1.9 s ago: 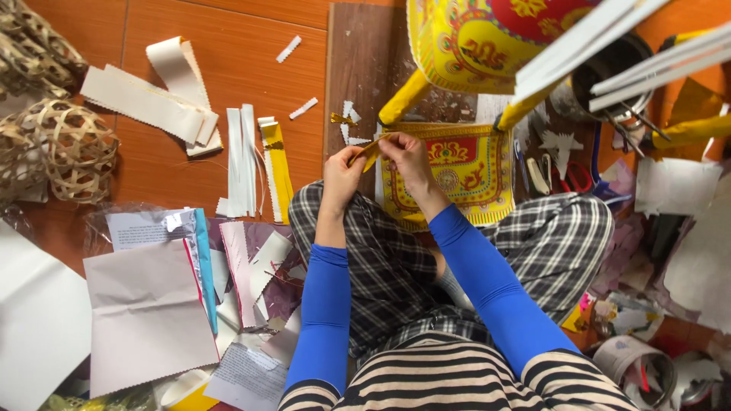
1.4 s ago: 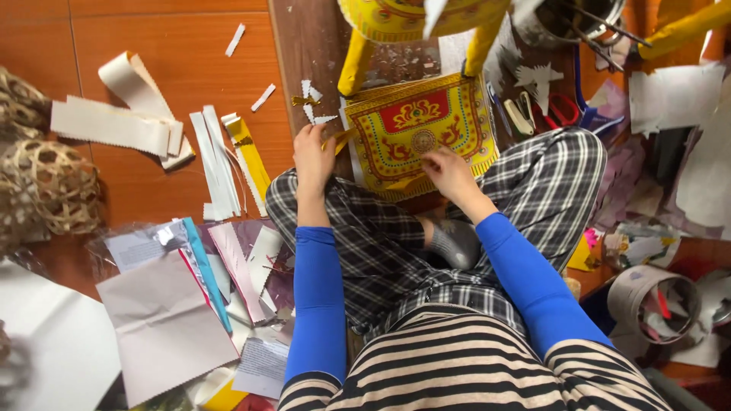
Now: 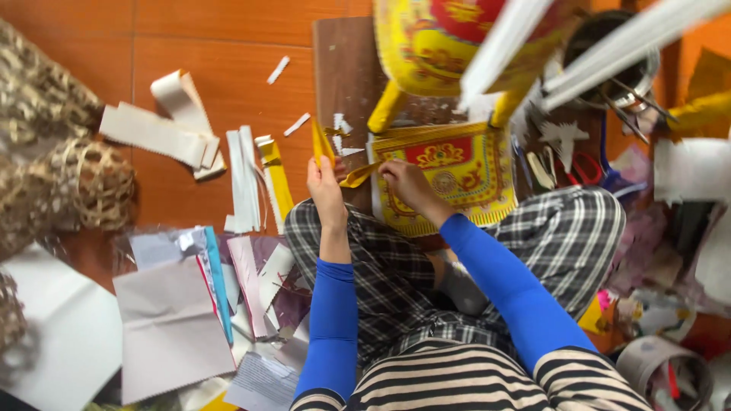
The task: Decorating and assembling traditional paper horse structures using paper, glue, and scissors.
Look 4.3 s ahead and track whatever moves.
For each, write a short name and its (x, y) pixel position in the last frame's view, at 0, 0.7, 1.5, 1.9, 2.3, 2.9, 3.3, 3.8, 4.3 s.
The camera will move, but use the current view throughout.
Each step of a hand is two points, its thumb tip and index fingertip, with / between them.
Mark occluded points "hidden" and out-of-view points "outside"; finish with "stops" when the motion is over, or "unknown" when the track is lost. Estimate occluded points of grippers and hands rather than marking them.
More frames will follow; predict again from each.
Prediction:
yellow paper horse ear: (322, 144) (347, 146) (332, 152) (360, 157) (412, 183) (416, 192) (419, 198) (408, 198) (414, 200)
left hand: (327, 157)/(337, 154) (343, 160)/(342, 150) (335, 165)/(334, 154) (354, 171)/(361, 162) (397, 194)/(404, 188) (412, 206)/(410, 192) (415, 211)/(415, 198) (413, 200)/(411, 200) (409, 205)/(408, 204)
right hand: (384, 174)/(381, 170) (378, 169)/(378, 166) (371, 175)/(360, 162) (387, 198)/(377, 166) (420, 198)/(411, 183) (429, 197)/(434, 195) (421, 197)/(420, 196) (418, 197)/(415, 196) (424, 194)/(422, 196)

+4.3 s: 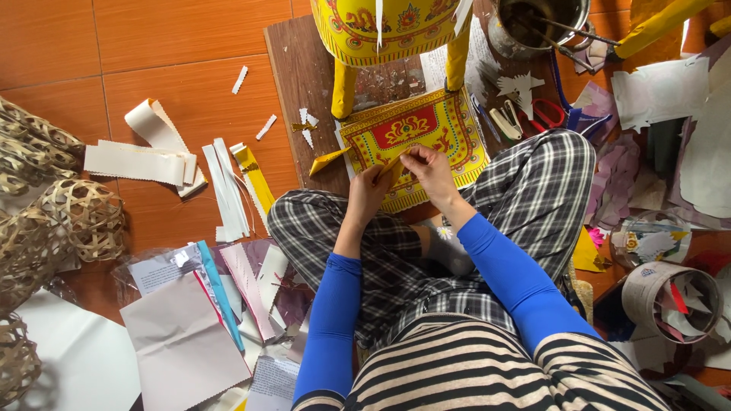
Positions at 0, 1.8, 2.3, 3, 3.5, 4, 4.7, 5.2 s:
yellow paper horse ear: (393, 167) (343, 161) (336, 169) (337, 166) (338, 140) (345, 135) (348, 137) (343, 141)
yellow paper horse ear: (327, 160) (356, 162) (343, 167) (347, 164) (342, 138) (351, 140) (354, 142) (348, 132)
thin dark glue stick: (567, 53) hidden hidden hidden hidden (405, 168) (404, 172) (403, 162)
left hand: (388, 172)/(388, 172) (363, 182)/(362, 179) (355, 186)/(352, 187) (354, 186)/(354, 185) (364, 157)/(368, 154) (357, 148)/(367, 146) (353, 149)/(364, 146) (346, 153)/(360, 148)
right hand: (400, 158)/(400, 161) (414, 96)/(419, 91) unknown

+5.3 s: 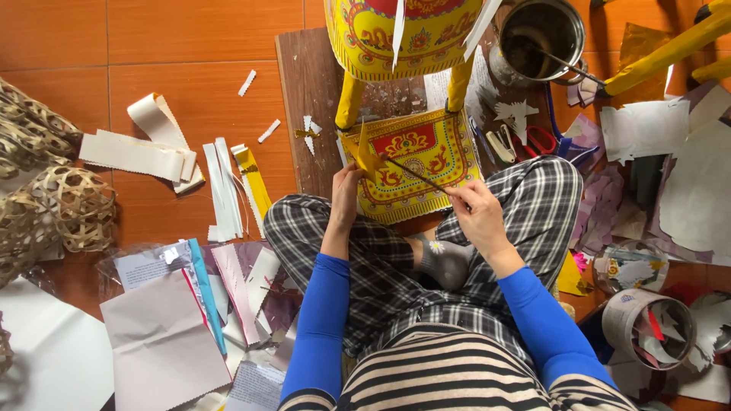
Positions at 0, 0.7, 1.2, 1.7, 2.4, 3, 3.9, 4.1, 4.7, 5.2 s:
yellow paper horse ear: (356, 154) (353, 150) (351, 146) (377, 167) (113, 74) hidden hidden hidden hidden hidden
yellow paper horse ear: (365, 146) (366, 149) (362, 154) (386, 163) outside outside outside outside outside outside
thin dark glue stick: (420, 177) (415, 188) (497, 160) (501, 134) (506, 98) stops
left hand: (359, 169)/(374, 166) (359, 168)/(369, 166) (358, 166)/(365, 165) (386, 191)/(387, 186) (216, 96)/(193, 53) unknown
right hand: (450, 197)/(447, 190) (443, 205)/(437, 198) (496, 169)/(495, 161) (411, 170)/(396, 155) outside outside outside outside outside outside

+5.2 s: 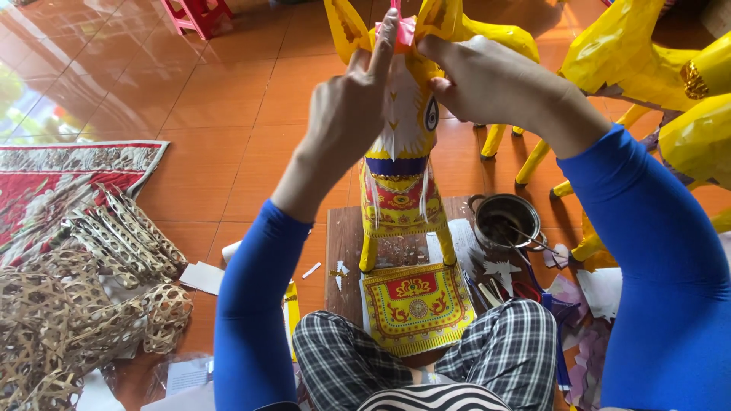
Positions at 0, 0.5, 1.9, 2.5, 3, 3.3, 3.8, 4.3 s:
yellow paper horse ear: (437, 21) (439, 23) (401, 26) hidden hidden hidden hidden hidden
decorated yellow paper horse: (399, 180) (399, 180) (388, 176) (357, 162) (429, 183) stops
pink paper flower: outside outside outside outside outside outside (625, 397) (673, 368)
left hand: (385, 76)/(389, 13) (372, 58)/(377, 1) (338, 148)/(351, 143) (371, 146)/(380, 143) (453, 246)/(460, 247) (420, 277)/(425, 278) (402, 291)/(405, 290) (434, 304)/(436, 303)
right hand: (434, 84)/(423, 51) (444, 83)/(424, 54) (430, 141)/(420, 109) (414, 161)/(408, 139) (457, 291)/(459, 284) (567, 372)/(559, 376) (590, 396)/(586, 396) (611, 374)/(616, 375)

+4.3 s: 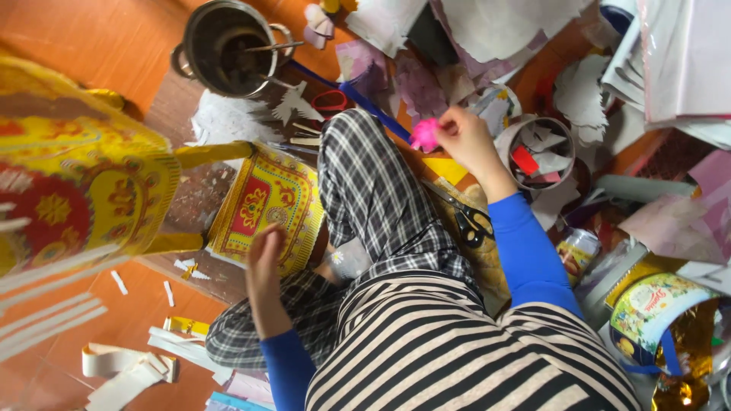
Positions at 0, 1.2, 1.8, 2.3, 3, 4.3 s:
thin dark glue stick: (278, 82) (278, 82) (278, 82) (300, 87) (336, 186) (295, 220)
pink paper flower: (426, 135) (341, 199) (260, 225) (216, 287) (121, 301) (133, 287)
left hand: (273, 234)/(278, 226) (375, 189)/(372, 176) (328, 189)/(322, 186) (272, 228)/(277, 226) (226, 220)/(227, 205) (235, 216)/(239, 201)
right hand: (439, 133)/(443, 129) (376, 178)/(378, 176) (326, 185)/(326, 182) (306, 106)/(301, 96) (361, 177)/(354, 178) (329, 214)/(324, 205)

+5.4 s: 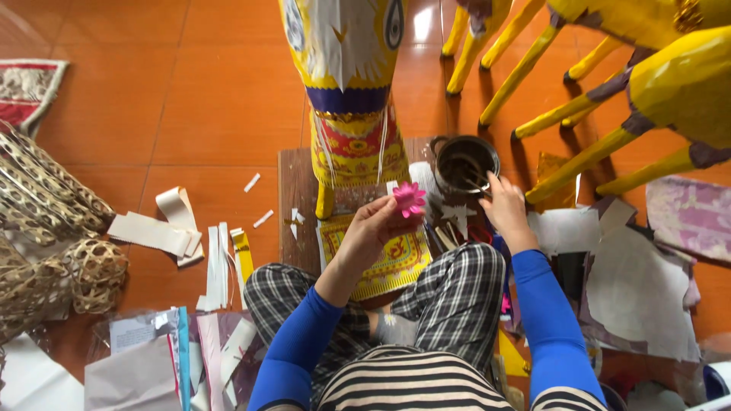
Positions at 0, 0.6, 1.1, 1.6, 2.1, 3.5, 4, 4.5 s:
decorated yellow paper horse: (356, 120) (356, 120) (356, 120) (356, 120) (356, 120) (356, 120) (337, 86) outside
pink paper flower: (409, 199) (406, 180) outside outside outside hidden outside hidden
left hand: (388, 198)/(409, 195) (377, 175)/(400, 190) (306, 57)/(289, 19) outside outside (314, 183)/(308, 168) (320, 195)/(311, 178) (271, 195)/(261, 201)
right hand: (479, 200)/(488, 176) (420, 192)/(412, 184) outside outside outside (420, 166)/(419, 144) (408, 184)/(402, 174) (274, 81)/(273, 67)

